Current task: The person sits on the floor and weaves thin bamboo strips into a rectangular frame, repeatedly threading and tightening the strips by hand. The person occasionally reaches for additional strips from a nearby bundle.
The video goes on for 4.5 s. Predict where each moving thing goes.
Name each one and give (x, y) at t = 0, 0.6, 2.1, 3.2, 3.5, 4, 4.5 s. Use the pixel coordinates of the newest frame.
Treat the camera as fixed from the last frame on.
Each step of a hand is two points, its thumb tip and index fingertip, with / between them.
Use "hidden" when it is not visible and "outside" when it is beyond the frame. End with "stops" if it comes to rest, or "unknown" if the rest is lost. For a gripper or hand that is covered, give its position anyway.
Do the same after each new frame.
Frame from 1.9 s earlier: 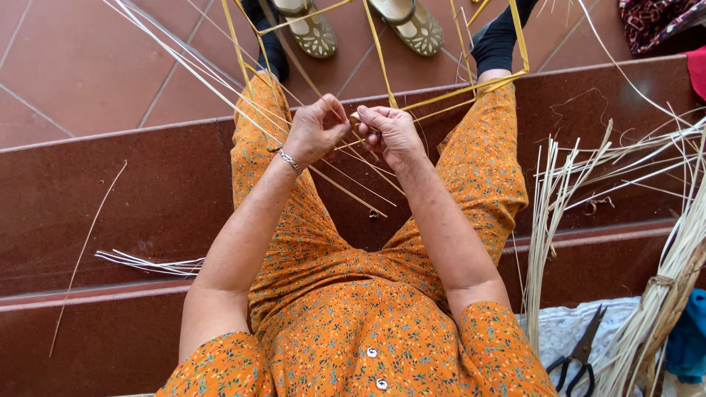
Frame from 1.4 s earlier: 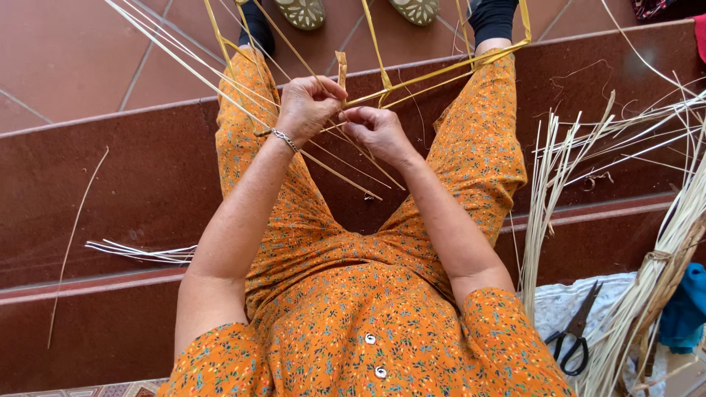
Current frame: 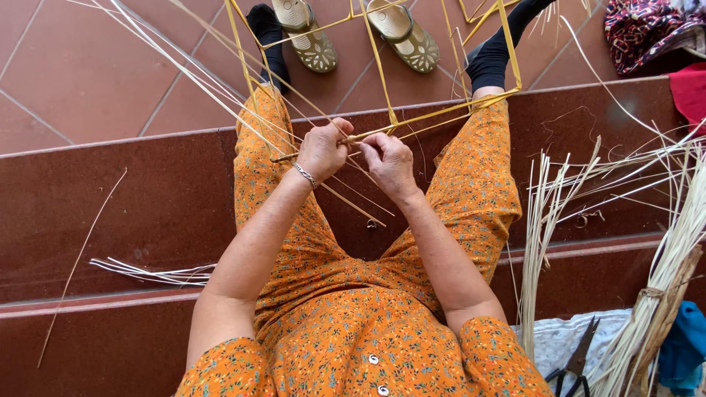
yellow rectangular wire frame: (373, 57) (366, 50) (362, 59) (365, 55) (377, 60) (383, 67) (393, 69)
loose bunch of white bamboo strips: (533, 259) (533, 259) (533, 259) (533, 259) (533, 259) (533, 259) (544, 323)
left hand: (345, 143)/(350, 129) (351, 147)/(351, 132) (356, 152)/(351, 139) (339, 132)/(340, 131) (312, 130)/(313, 123) (367, 138)/(365, 139) (365, 132)/(364, 130)
right hand: (363, 147)/(364, 147) (356, 155)/(357, 145) (364, 142)/(369, 144) (362, 140)/(360, 139) (367, 137)/(366, 140) (404, 169)/(403, 164) (514, 301)/(522, 302)

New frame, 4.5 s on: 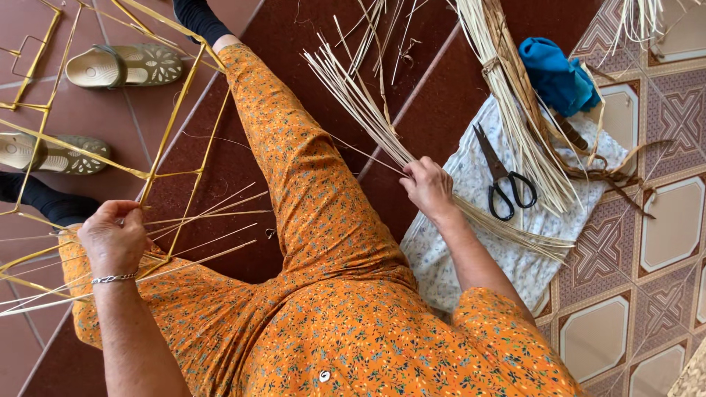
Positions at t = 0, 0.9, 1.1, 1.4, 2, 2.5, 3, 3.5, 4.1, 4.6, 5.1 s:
yellow rectangular wire frame: (83, 143) (63, 144) (54, 148) (47, 143) (33, 167) (22, 159) (38, 150) (29, 160) (49, 158) (57, 152) (56, 153)
thin white bamboo strip: (392, 169) (410, 144) (349, 168) (227, 198) (168, 232) (129, 207) (9, 98) (38, 210) (63, 213) (65, 208) (55, 214)
loose bunch of white bamboo strips: (425, 176) (437, 157) (393, 145) stops
left hand: (139, 207)/(139, 205) (136, 206)/(136, 205) (136, 209)/(135, 206) (129, 212)/(130, 204) (92, 218)/(112, 221) (133, 213)/(130, 204) (138, 207)/(139, 198) (117, 205)/(112, 200) (116, 202)/(121, 204) (118, 205)/(131, 207) (108, 207)/(112, 204)
right hand: (402, 178)/(407, 173) (406, 146)/(408, 142) (326, 162)/(326, 160) (158, 204)/(152, 190) (278, 235)/(268, 223) (283, 229)/(278, 223) (48, 100)/(38, 92) (30, 207)/(31, 204) (141, 205)/(140, 199) (145, 204)/(143, 204) (141, 202)/(135, 198)

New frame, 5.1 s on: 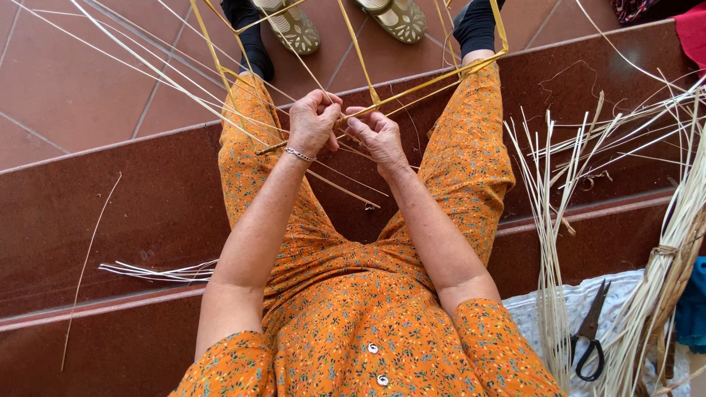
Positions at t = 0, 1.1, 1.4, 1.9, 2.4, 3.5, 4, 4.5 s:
yellow rectangular wire frame: (353, 44) (348, 43) (350, 39) (355, 38) (347, 29) (336, 36) outside (374, 21)
thin white bamboo strip: (314, 79) (329, 84) (329, 80) (334, 79) (322, 76) (302, 78) (307, 50) hidden
left hand: (338, 105)/(340, 105) (309, 168)/(320, 146) (317, 162)/(330, 136) (330, 118)/(328, 103) (345, 113)/(342, 113) (335, 115)/(334, 111) (344, 103)/(343, 100) (346, 108)/(344, 107)
right hand: (352, 120)/(349, 114) (350, 119)/(349, 122) (350, 120)/(349, 123) (354, 122)/(352, 123) (353, 125)/(352, 124) (362, 156)/(362, 153) (376, 151)/(377, 142) (549, 244)/(550, 241)

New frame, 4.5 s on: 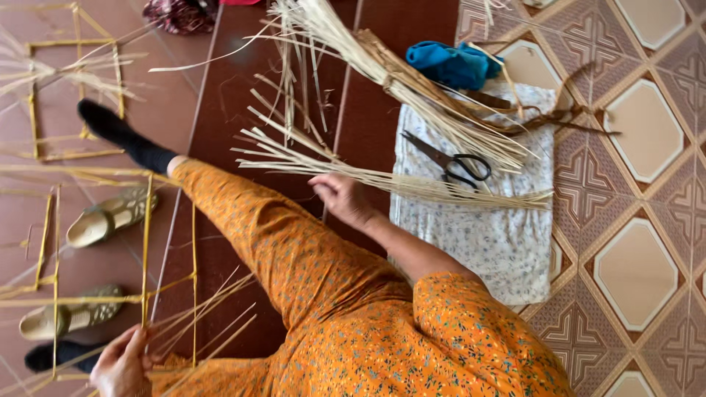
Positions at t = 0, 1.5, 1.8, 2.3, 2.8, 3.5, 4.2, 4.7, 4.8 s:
yellow rectangular wire frame: (61, 287) (49, 306) (38, 312) (34, 301) (19, 330) (34, 334) stops
thin white bamboo strip: hidden (62, 383) (63, 380) (66, 375) (69, 370) (78, 368) (79, 375) (77, 379) (76, 380)
long flat tan binding strip: (292, 110) (305, 134) (300, 125) (300, 142) (244, 270) (235, 269) (244, 271) (244, 278) (245, 281)
left hand: (141, 325)/(144, 323) (137, 342)/(138, 339) (135, 357)/(140, 352) (136, 332)/(137, 328) (128, 341)/(132, 340) stops
right hand: (318, 185)/(316, 183) (282, 122)/(279, 116) (271, 110)/(265, 98) (263, 127)/(253, 124) (178, 340)/(177, 338) (162, 333)/(162, 326) (163, 333)/(167, 328) (156, 335)/(159, 343) (154, 340)/(158, 346)

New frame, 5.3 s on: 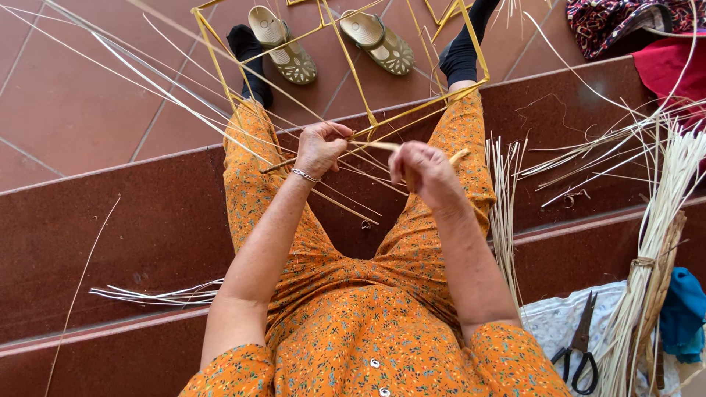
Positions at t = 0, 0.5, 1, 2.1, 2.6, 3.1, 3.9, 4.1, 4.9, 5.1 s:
thin white bamboo strip: (307, 110) (309, 109) (335, 96) (321, 99) hidden hidden (322, 98) (324, 108) stops
long flat tan binding strip: (403, 151) (346, 62) (353, 103) (378, 157) (368, 116) (351, 115) (378, 155) (406, 163) (444, 195) (444, 195)
left hand: (347, 141)/(349, 134) (348, 136)/(344, 129) (349, 143)/(350, 135) (350, 140)/(349, 137) (356, 143)/(353, 131) (355, 143)/(356, 143) (335, 142)/(327, 123) (352, 141)/(354, 137) stops
right hand: (403, 146)/(396, 164) outside/(325, 7) (371, 137)/(366, 135) (383, 153)/(386, 170) (352, 40)/(344, 59) (352, 50)/(366, 68) (393, 159)/(396, 164) (411, 160)/(414, 161) (515, 219)/(518, 220) (528, 217)/(527, 220)

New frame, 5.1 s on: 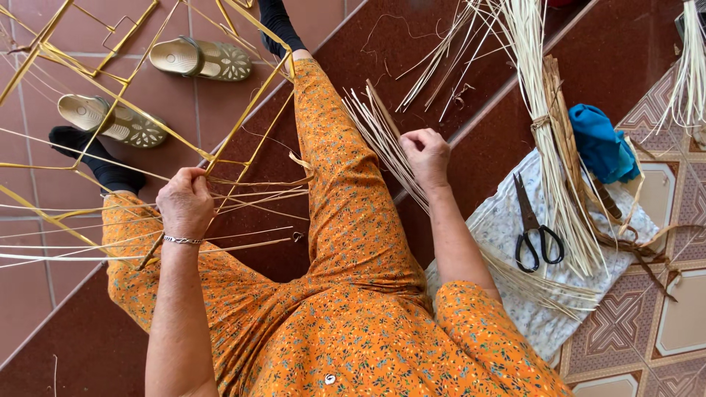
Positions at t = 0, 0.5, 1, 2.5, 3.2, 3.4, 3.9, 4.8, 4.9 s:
thin white bamboo strip: (141, 171) (135, 169) (140, 178) (140, 178) (140, 178) (134, 173) (122, 162) (132, 165) (132, 167)
long flat tan binding strip: (285, 183) (285, 183) (285, 183) (243, 195) (237, 184) (230, 182) (194, 154) (122, 134) (138, 159)
thin white bamboo strip: (406, 149) (418, 129) (322, 158) (127, 239) (77, 171) (95, 153) (118, 152) (118, 152) (107, 154)
left hand: (202, 173)/(202, 174) (209, 165)/(202, 158) (338, 153)/(343, 153) (123, 252)/(142, 242) (67, 163)/(75, 159) (111, 151)/(120, 150) (157, 160)/(161, 160) (197, 169)/(197, 162) (196, 170)/(197, 163)
right hand: (405, 137)/(406, 140) (403, 102)/(400, 103) (402, 137)/(403, 134) (242, 217)/(237, 216) (243, 185)/(247, 185) (239, 177)/(248, 184) (211, 135)/(212, 152) (94, 105)/(132, 132) (167, 138)/(188, 153)

